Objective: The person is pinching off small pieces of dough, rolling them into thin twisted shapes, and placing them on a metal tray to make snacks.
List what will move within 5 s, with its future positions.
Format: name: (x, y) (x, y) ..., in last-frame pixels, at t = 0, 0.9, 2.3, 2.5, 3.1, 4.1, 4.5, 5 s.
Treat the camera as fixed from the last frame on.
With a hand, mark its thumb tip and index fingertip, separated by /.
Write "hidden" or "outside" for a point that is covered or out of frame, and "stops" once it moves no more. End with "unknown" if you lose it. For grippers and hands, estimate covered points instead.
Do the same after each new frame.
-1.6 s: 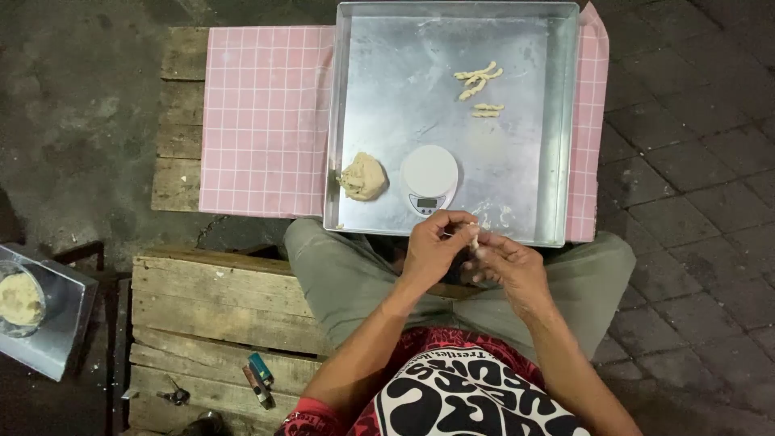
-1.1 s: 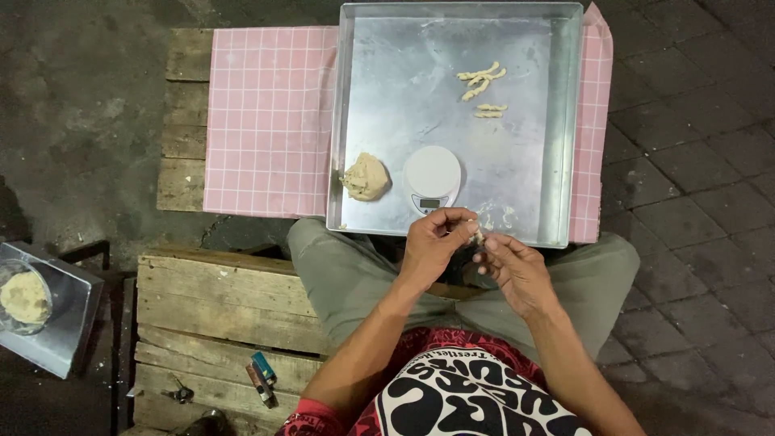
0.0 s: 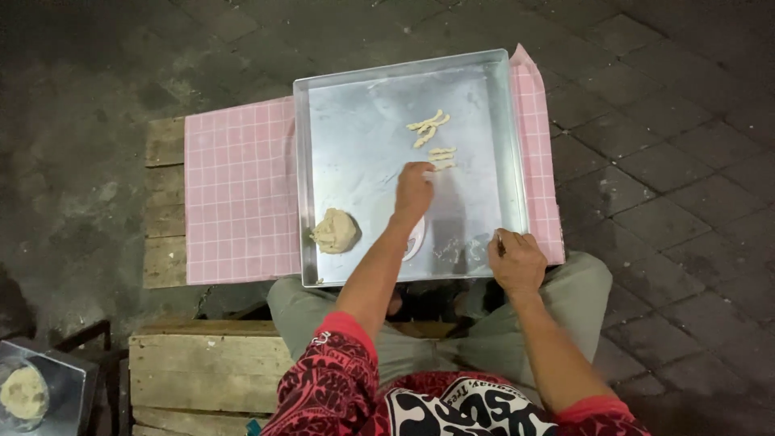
small piece of dough: hidden hidden hidden hidden hidden (366, 247) (425, 269) (429, 279)
left hand: (426, 181)/(433, 170) (433, 176)/(432, 169) (433, 176)/(429, 168) (395, 212)/(392, 200) (346, 236)/(321, 236) (360, 247)/(356, 237) (422, 269)/(420, 261) (428, 281)/(426, 271)
right hand: (499, 237)/(499, 235) (501, 239)/(500, 237) (501, 239)/(501, 236) (502, 238)/(501, 237) (502, 235)/(500, 241) (498, 236)/(499, 229) (432, 279)/(433, 261) (421, 290)/(429, 272)

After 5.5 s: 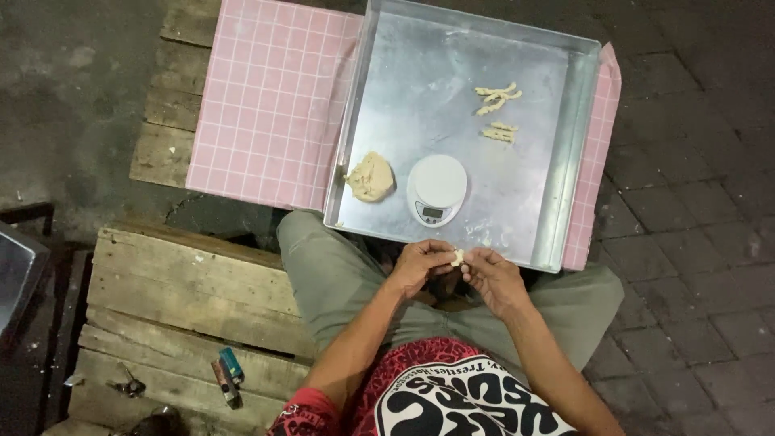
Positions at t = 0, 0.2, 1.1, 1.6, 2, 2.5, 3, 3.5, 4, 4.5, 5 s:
small piece of dough: (458, 257) (459, 254) (480, 257) (484, 254) (489, 256) (498, 258) (496, 275) (483, 271) (485, 266) (466, 269) (434, 245)
left hand: (456, 255)/(452, 248) (458, 252)/(454, 245) (475, 259)/(474, 252) (484, 261)/(481, 243) (492, 263)/(486, 243) (497, 264)/(486, 241) (498, 281)/(501, 258) (472, 268)/(475, 269) (470, 263)/(471, 260) (472, 271)/(468, 266) (441, 249)/(446, 245)
right hand: (467, 255)/(470, 254) (467, 250)/(468, 249) (476, 269)/(499, 232) (517, 273)/(536, 238) (514, 270)/(520, 254) (505, 264)/(510, 249) (498, 266)/(492, 273) (482, 278)/(481, 259) (491, 272)/(492, 258) (463, 281)/(467, 262) (485, 252)/(484, 241)

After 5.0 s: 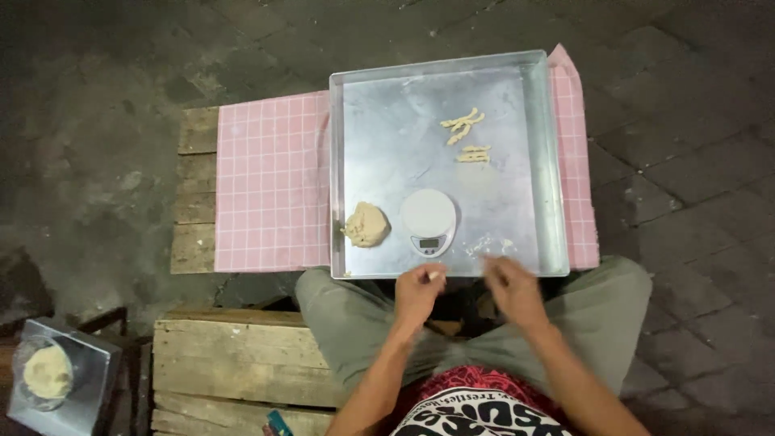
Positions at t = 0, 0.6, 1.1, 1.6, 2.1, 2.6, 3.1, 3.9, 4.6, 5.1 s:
small piece of dough: (434, 275) (448, 259) (461, 246) (470, 278) (473, 286) (470, 278) (469, 282) (472, 279) hidden hidden
left hand: (441, 278)/(445, 273) (435, 227)/(423, 200) (461, 252)/(455, 242) (469, 280)/(466, 271) (466, 284)/(471, 282) (463, 280)/(465, 274) (467, 278)/(467, 272) (464, 274)/(466, 274) (463, 291)/(482, 267) (448, 274)/(479, 272)
right hand: (484, 271)/(480, 261) (498, 249)/(492, 241) (495, 243)/(490, 235) (476, 281)/(479, 273) (474, 288)/(474, 277) (472, 277)/(476, 268) (468, 288)/(470, 273) (470, 282)/(476, 270) (469, 292)/(469, 237) (454, 305)/(456, 250)

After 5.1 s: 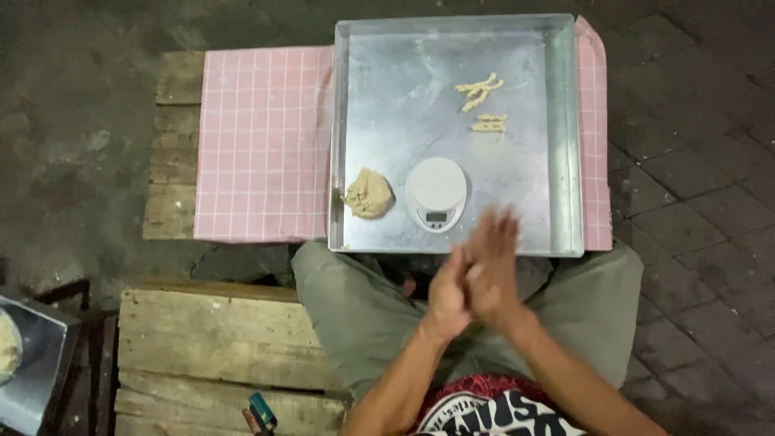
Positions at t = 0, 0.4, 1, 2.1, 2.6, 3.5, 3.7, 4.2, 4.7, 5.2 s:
left hand: (461, 244)/(495, 243) (457, 282)/(465, 235) (488, 246)/(490, 234) (566, 144)/(549, 106) (566, 150)/(547, 112) (559, 199)/(540, 160) (561, 170)/(543, 131) (555, 193)/(533, 150) (559, 201)/(548, 161) (561, 198)/(548, 157)
right hand: (471, 276)/(475, 215) (471, 257)/(481, 200) (575, 193)/(596, 168) (568, 178)/(604, 170) (572, 174)/(604, 169) (579, 175)/(599, 170) stops

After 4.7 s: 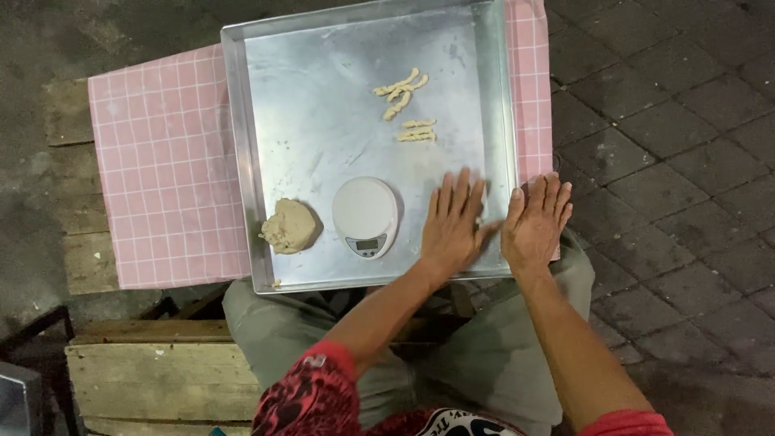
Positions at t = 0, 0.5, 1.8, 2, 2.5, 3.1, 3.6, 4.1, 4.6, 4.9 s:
small piece of dough: hidden hidden hidden (471, 222) (449, 227) (450, 231) (435, 277) (432, 257) (424, 271) (421, 270)
left hand: (496, 220)/(481, 176) (498, 216)/(481, 172) (497, 168)/(468, 122) (497, 218)/(468, 169) (427, 249)/(426, 222) (446, 231)/(443, 227) (432, 271)/(435, 267) (398, 267)/(398, 260) (415, 264)/(421, 258) (413, 265)/(417, 257)
right hand: (515, 192)/(536, 180) (514, 193)/(536, 180) (514, 196)/(539, 181) (512, 196)/(537, 181) (518, 200)/(543, 184) (517, 201)/(541, 184) (459, 253)/(451, 266) (441, 255)/(442, 251) (435, 270)/(438, 263) (433, 271)/(437, 267)

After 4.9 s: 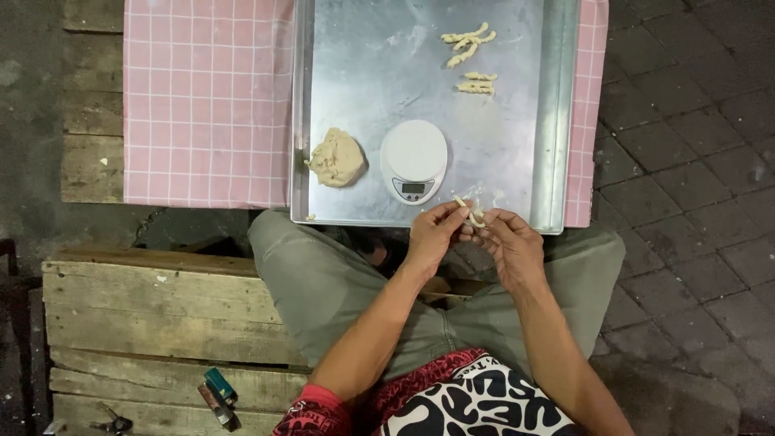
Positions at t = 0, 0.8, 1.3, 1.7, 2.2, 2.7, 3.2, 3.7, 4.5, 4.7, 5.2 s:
left hand: (467, 209)/(467, 204) (464, 206)/(468, 234) (474, 217)/(473, 221) (471, 219)/(469, 217) (461, 215)/(462, 234) (471, 217)/(473, 229) (474, 224)/(473, 228) (472, 223)/(474, 224) (475, 223)/(462, 213) (475, 225)/(461, 208) (475, 225)/(470, 212)
right hand: (486, 216)/(486, 215) (483, 221)/(484, 222) (485, 222)/(486, 223) (485, 222)/(489, 221) (486, 227)/(476, 223) (491, 223)/(479, 220) (481, 227)/(484, 225) (487, 223)/(491, 225) (478, 228)/(479, 223) (481, 226)/(479, 227) (486, 225)/(484, 230)

